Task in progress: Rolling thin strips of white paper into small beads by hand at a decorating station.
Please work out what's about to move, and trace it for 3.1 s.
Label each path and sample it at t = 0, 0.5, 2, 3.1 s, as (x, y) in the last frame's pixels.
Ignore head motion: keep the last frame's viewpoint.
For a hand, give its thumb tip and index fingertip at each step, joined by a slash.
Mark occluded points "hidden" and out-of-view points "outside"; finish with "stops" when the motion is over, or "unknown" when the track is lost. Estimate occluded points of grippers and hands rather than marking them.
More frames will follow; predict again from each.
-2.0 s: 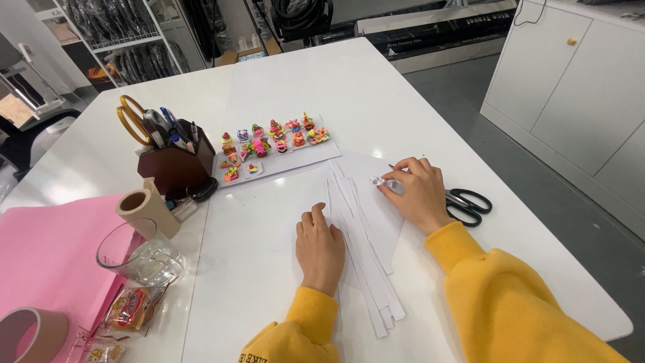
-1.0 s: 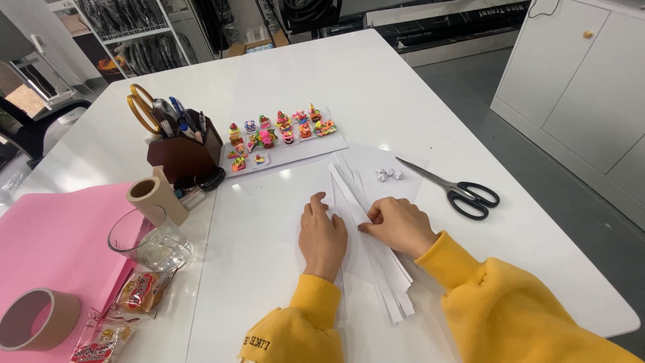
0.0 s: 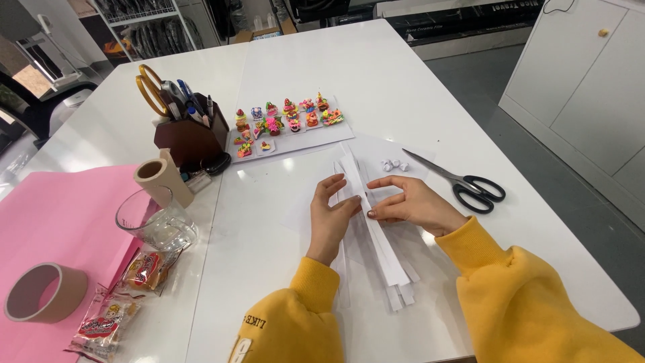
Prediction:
white paper strip: (373, 222) (379, 214) (351, 283) (361, 270)
left hand: (358, 197)/(341, 177) (349, 189)/(325, 178) (375, 208)/(348, 166) (368, 192)/(370, 193)
right hand: (369, 217)/(366, 188) (378, 211)/(373, 192) (380, 193)/(377, 184) (376, 193)/(373, 192)

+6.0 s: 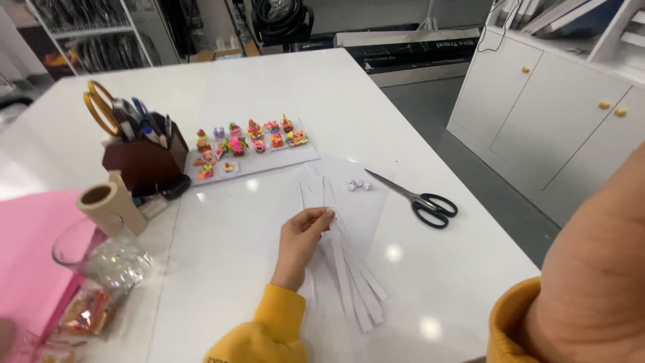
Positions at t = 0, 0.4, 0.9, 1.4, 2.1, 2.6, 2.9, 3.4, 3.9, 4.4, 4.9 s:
white paper strip: (340, 262) (348, 261) (342, 262) (342, 269) (342, 275) (336, 282) (346, 287) (350, 286) (357, 286) (349, 285) (361, 286)
left hand: (332, 212)/(330, 211) (335, 209)/(336, 211) (332, 211)/(334, 213) (330, 213)/(332, 214) (332, 219)/(334, 222) (330, 222)/(335, 223) (336, 223)/(334, 222) (333, 221)/(336, 222) (333, 218)/(337, 219) (336, 222)/(336, 217) (334, 222)/(334, 213)

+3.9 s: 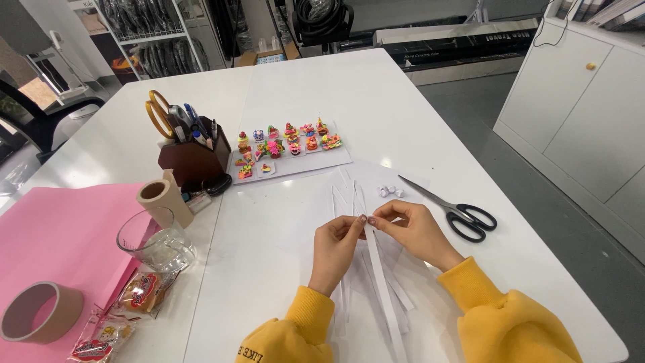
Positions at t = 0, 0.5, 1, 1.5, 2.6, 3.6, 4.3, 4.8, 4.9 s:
white paper strip: (383, 287) (376, 286) (388, 288) (405, 290) (431, 238) (431, 229) (421, 216) (413, 225) (416, 223)
left hand: (365, 219)/(368, 221) (367, 224)/(368, 218) (366, 223)/(366, 215) (374, 224)/(370, 213) (354, 212)/(352, 208) (361, 212)/(354, 200) (356, 213)/(354, 209) (361, 217)/(360, 209) (364, 216)/(364, 206)

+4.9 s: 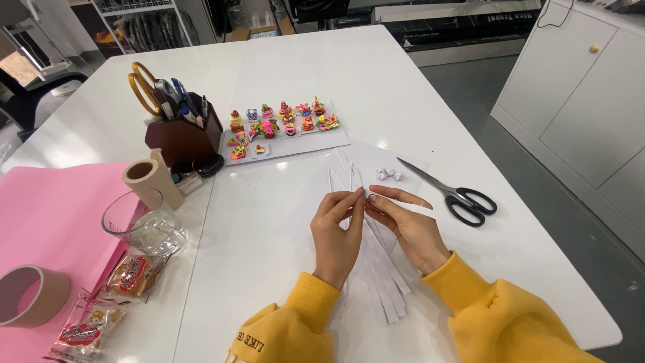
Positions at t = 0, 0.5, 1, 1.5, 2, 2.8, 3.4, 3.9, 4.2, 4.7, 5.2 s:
white paper strip: (415, 209) (425, 209) (432, 216) (434, 214) (428, 204) (430, 210) (421, 196) (422, 198) (416, 199) (407, 194) (412, 187)
left hand: (361, 201)/(361, 191) (362, 204)/(355, 186) (354, 201)/(346, 187) (359, 201)/(358, 186) (358, 201)/(353, 186) (363, 209)/(369, 189) (365, 211)/(361, 191) (364, 212)/(362, 196) (361, 212)/(360, 196) (361, 212)/(355, 181) (370, 209)/(367, 194)

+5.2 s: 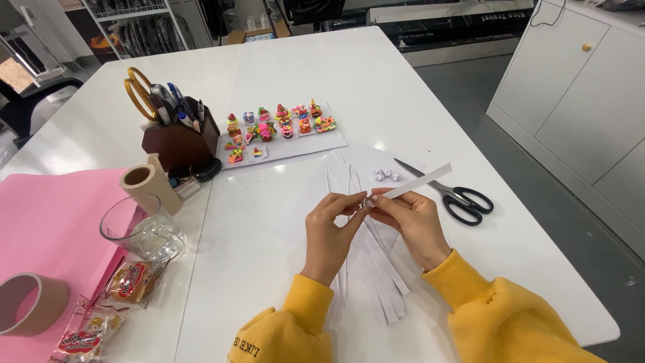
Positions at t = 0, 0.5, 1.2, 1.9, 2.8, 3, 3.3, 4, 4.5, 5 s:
white paper strip: (408, 187) (398, 193) (399, 191) (393, 208) (400, 197) (398, 198) (395, 201) (389, 207) (385, 199) (378, 201)
left hand: (367, 210)/(364, 195) (373, 217)/(366, 203) (365, 217)/(362, 205) (354, 217)/(355, 194) (365, 212)/(364, 197) (363, 214)/(360, 199) (361, 217)/(358, 201) (361, 218)/(361, 199) (364, 217)/(361, 202) (358, 219)/(356, 206)
right hand: (371, 198)/(372, 192) (370, 200)/(372, 201) (371, 199)/(374, 199) (356, 211)/(359, 201) (372, 199)/(370, 190) (370, 200)/(371, 193) (366, 205)/(367, 197) (359, 211)/(361, 200) (365, 203)/(367, 196) (372, 202)/(370, 197)

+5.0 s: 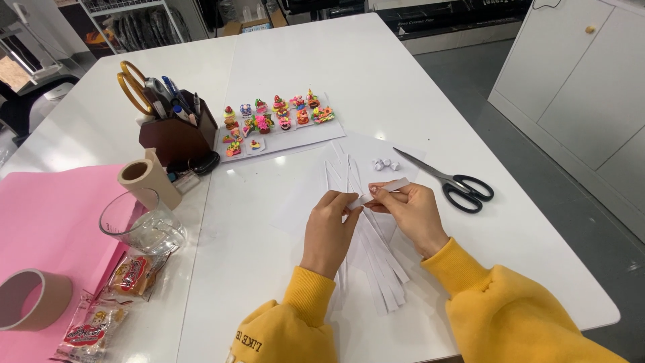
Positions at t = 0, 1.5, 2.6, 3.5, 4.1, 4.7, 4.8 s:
white paper strip: (377, 192) (379, 192) (379, 190) (365, 197) (366, 193) (357, 199) (360, 198)
right hand: (371, 192)/(369, 188) (365, 193)/(363, 188) (370, 191)/(371, 183) (360, 202)/(360, 194) (371, 188)/(369, 191) (362, 197)/(361, 191) (364, 197)/(361, 190)

